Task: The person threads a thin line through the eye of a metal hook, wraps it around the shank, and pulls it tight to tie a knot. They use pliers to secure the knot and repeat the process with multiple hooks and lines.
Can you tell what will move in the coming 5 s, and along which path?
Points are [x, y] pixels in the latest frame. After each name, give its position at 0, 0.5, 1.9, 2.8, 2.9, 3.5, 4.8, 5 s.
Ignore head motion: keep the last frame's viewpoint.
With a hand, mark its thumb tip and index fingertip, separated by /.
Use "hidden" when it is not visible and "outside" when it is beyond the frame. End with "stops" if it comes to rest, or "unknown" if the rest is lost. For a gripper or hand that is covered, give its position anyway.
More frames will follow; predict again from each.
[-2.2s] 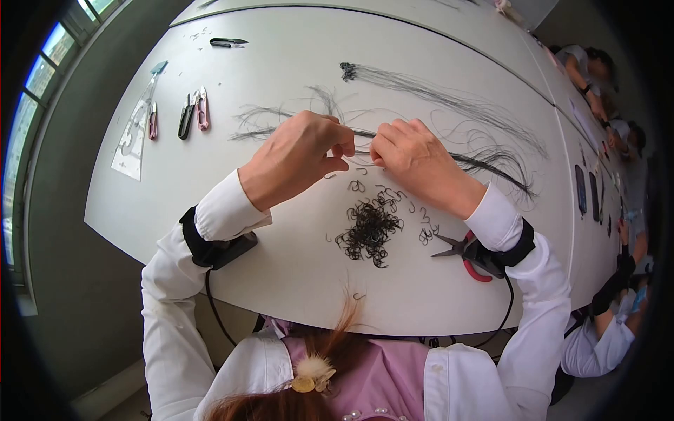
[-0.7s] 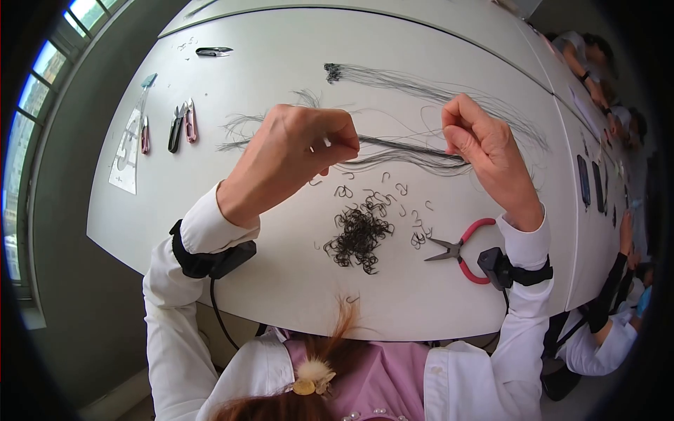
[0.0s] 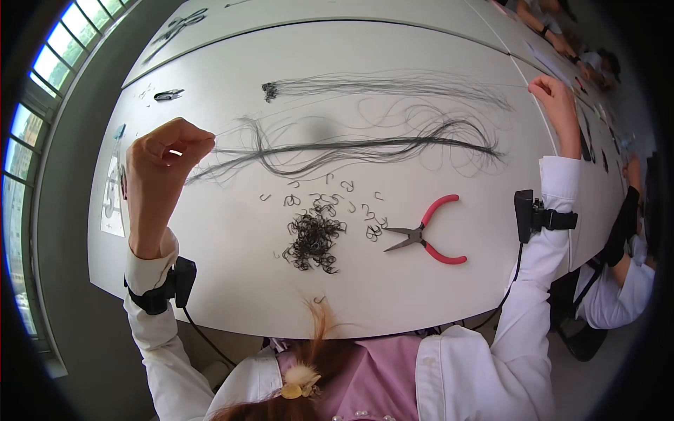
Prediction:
small dark metal fishing hook: hidden hidden [335, 186] [330, 194] [329, 193] [329, 194] [316, 174] [317, 174]
single thin fishing line: [377, 99] [335, 185] [351, 182] [337, 196] [335, 196] [333, 195] [318, 182] [313, 181]
left hand: [206, 144]/[205, 148] [318, 188]/[321, 181] [324, 222]/[328, 209] [320, 198]/[322, 197] [322, 196]/[321, 194] [321, 194]/[317, 193] [314, 181]/[309, 181] [306, 170]/[307, 177]
right hand: [530, 84]/[529, 86] [329, 204]/[330, 176] [370, 180]/[378, 182] [345, 200]/[349, 199] [343, 199]/[345, 200] [343, 196]/[345, 198] [340, 182]/[326, 183] [331, 183]/[318, 179]

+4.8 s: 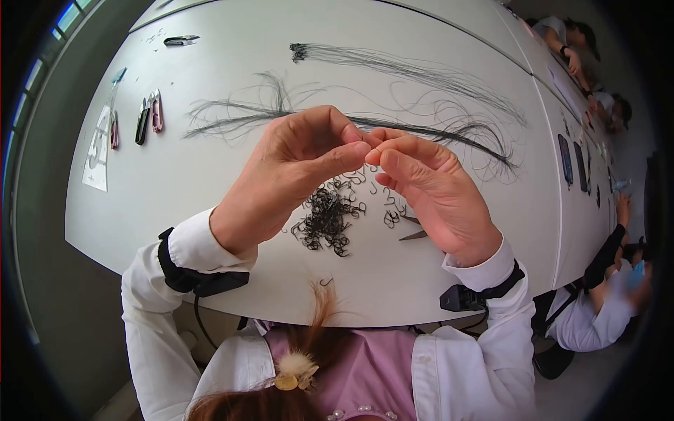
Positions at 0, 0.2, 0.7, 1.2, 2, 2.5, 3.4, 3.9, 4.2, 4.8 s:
small dark metal fishing hook: [368, 144] [369, 144] [372, 144] [379, 162] [390, 192] [388, 216] [387, 175] [383, 173] [377, 164] [381, 173]
single thin fishing line: [371, 154] [366, 151] [375, 146] [373, 153] [385, 181] [388, 210] [389, 176] [387, 174] [396, 155] [410, 173]
left hand: [366, 151]/[356, 151] [364, 138]/[359, 145] [366, 151]/[362, 156] [364, 150]/[362, 154] [391, 190]/[380, 194] [388, 229]/[371, 231] [384, 186]/[379, 187] [378, 180]/[365, 184] [368, 170]/[356, 175] [373, 177]/[360, 182]
right hand: [399, 159]/[381, 156] [385, 158]/[369, 150] [404, 152]/[385, 139] [389, 159]/[373, 150] [393, 166]/[382, 168] [407, 233]/[391, 205] [413, 171]/[408, 165] [404, 181]/[408, 161] [420, 147]/[420, 108] [477, 113]/[452, 99]

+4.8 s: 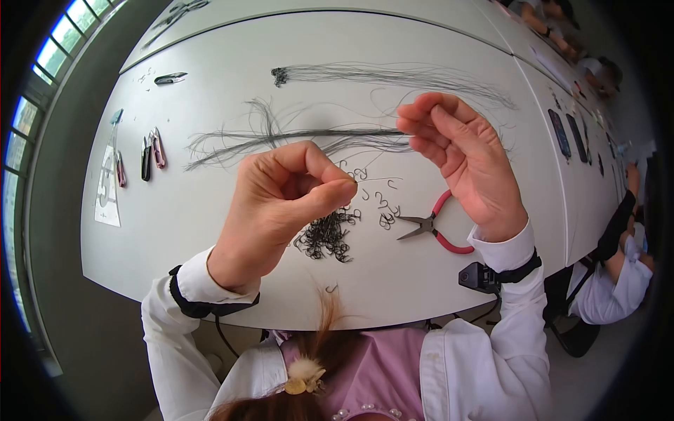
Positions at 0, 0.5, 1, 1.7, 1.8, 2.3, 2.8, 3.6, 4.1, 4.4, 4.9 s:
small dark metal fishing hook: [355, 182] [355, 190] [358, 186] [376, 213] [375, 210] [379, 206] [374, 206] [371, 196] [374, 201] stops
single thin fishing line: [383, 178] [445, 149] [377, 182] [409, 175] [409, 174] [404, 161] [373, 194] [376, 197] [376, 201] [372, 201] [377, 206]
left hand: [347, 187]/[337, 193] [349, 192]/[339, 199] [343, 189]/[331, 194] [357, 220]/[355, 215] [361, 215]/[354, 210] [367, 214]/[360, 215] [359, 217]/[356, 213] [346, 204]/[348, 199] [346, 208]/[350, 202] [349, 208]/[353, 201] [362, 214]/[358, 202]
right hand: [443, 110]/[416, 101] [554, 97]/[542, 83] [396, 199]/[389, 174] [430, 129]/[415, 109] [430, 135]/[407, 111] [427, 124]/[414, 115] [380, 194]/[366, 175] [390, 193]/[387, 186] [386, 202]/[384, 188] [381, 203]/[381, 189] [381, 201]/[390, 206]

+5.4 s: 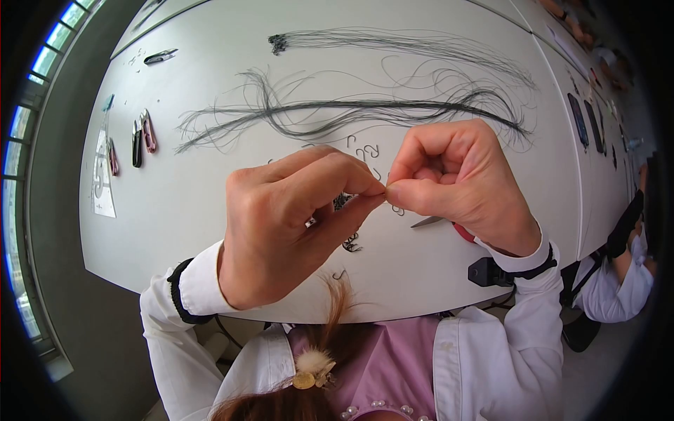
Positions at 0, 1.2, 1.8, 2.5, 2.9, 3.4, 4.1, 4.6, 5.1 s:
small dark metal fishing hook: [385, 193] [374, 195] [364, 175] [399, 221] [397, 220] [380, 197] [385, 197] [385, 193] [369, 181]
single thin fishing line: [388, 194] [385, 196] [389, 203] [389, 204] [396, 214] [388, 198] [389, 190] [390, 188] [379, 192]
left hand: [356, 197]/[360, 193] [350, 208]/[340, 208] [334, 187]/[337, 185] [350, 229]/[380, 222] [359, 218]/[377, 219] [351, 202]/[349, 199] [353, 205]/[357, 201] [360, 205]/[358, 203] [337, 194]/[334, 191]
right hand: [391, 191]/[399, 195] [381, 186]/[379, 179] [412, 239]/[410, 223] [389, 185]/[392, 171] [374, 206]/[374, 199] [404, 211]/[405, 185] [406, 210]/[400, 184] [411, 199]/[411, 189] [356, 253]/[322, 192]

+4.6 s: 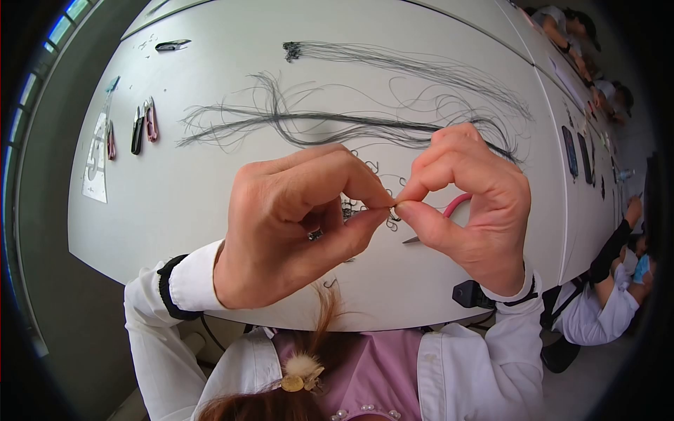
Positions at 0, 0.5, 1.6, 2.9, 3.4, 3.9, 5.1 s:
small dark metal fishing hook: [392, 206] [379, 194] [400, 230] [386, 208] [383, 202] [383, 211] [389, 230]
single thin fishing line: [397, 202] [389, 205] [408, 253] [385, 229] [386, 221] [408, 218] [419, 214]
left hand: [368, 215]/[367, 213] [348, 203]/[346, 201] [356, 227]/[382, 228] [348, 217]/[358, 213] [354, 210]/[350, 211] [365, 221]/[352, 216] [369, 239]/[354, 233]
right hand: [413, 214]/[415, 205] [365, 259]/[334, 200] [398, 221]/[391, 241] [414, 255]/[409, 231] [388, 243]/[395, 244] [430, 227]/[434, 212] [445, 216]/[456, 188]

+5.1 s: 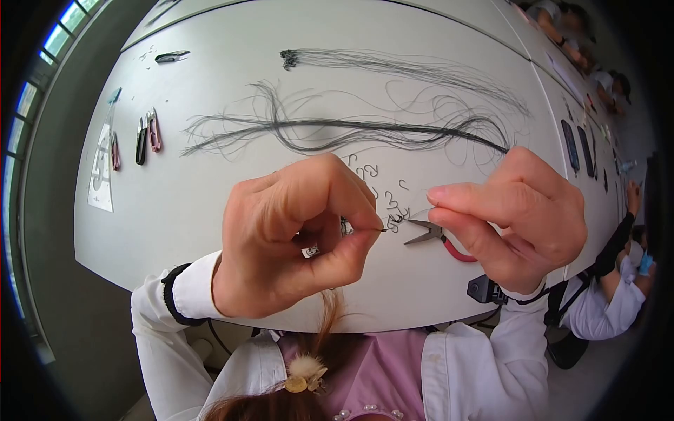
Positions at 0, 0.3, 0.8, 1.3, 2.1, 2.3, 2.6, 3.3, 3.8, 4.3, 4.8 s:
small dark metal fishing hook: [382, 230] [383, 228] [389, 242] [396, 249] [370, 221] [357, 206] [354, 200] [368, 199] [393, 233] [393, 233] [379, 221]
single thin fishing line: [411, 215] [413, 214] [419, 222] [404, 241] [380, 215] [378, 216] [371, 221] [367, 237] [404, 230] [399, 216] [387, 219]
left hand: [364, 240]/[348, 234] [355, 235]/[352, 232] [354, 241]/[361, 245] [364, 245]/[371, 253] [358, 222]/[356, 215] [351, 212]/[341, 200] [345, 208]/[336, 201] [340, 208]/[340, 201] [358, 237]/[366, 238] [360, 233]/[368, 236] [355, 227]/[356, 219]
right hand: [437, 216]/[445, 188] [441, 229]/[452, 190] [451, 234]/[459, 214] [379, 226]/[387, 213] [362, 231]/[366, 220] [358, 235]/[363, 227] [380, 250]/[366, 231] [399, 266]/[387, 267] [420, 229]/[434, 218] [400, 188]/[406, 176] [355, 228]/[361, 214]

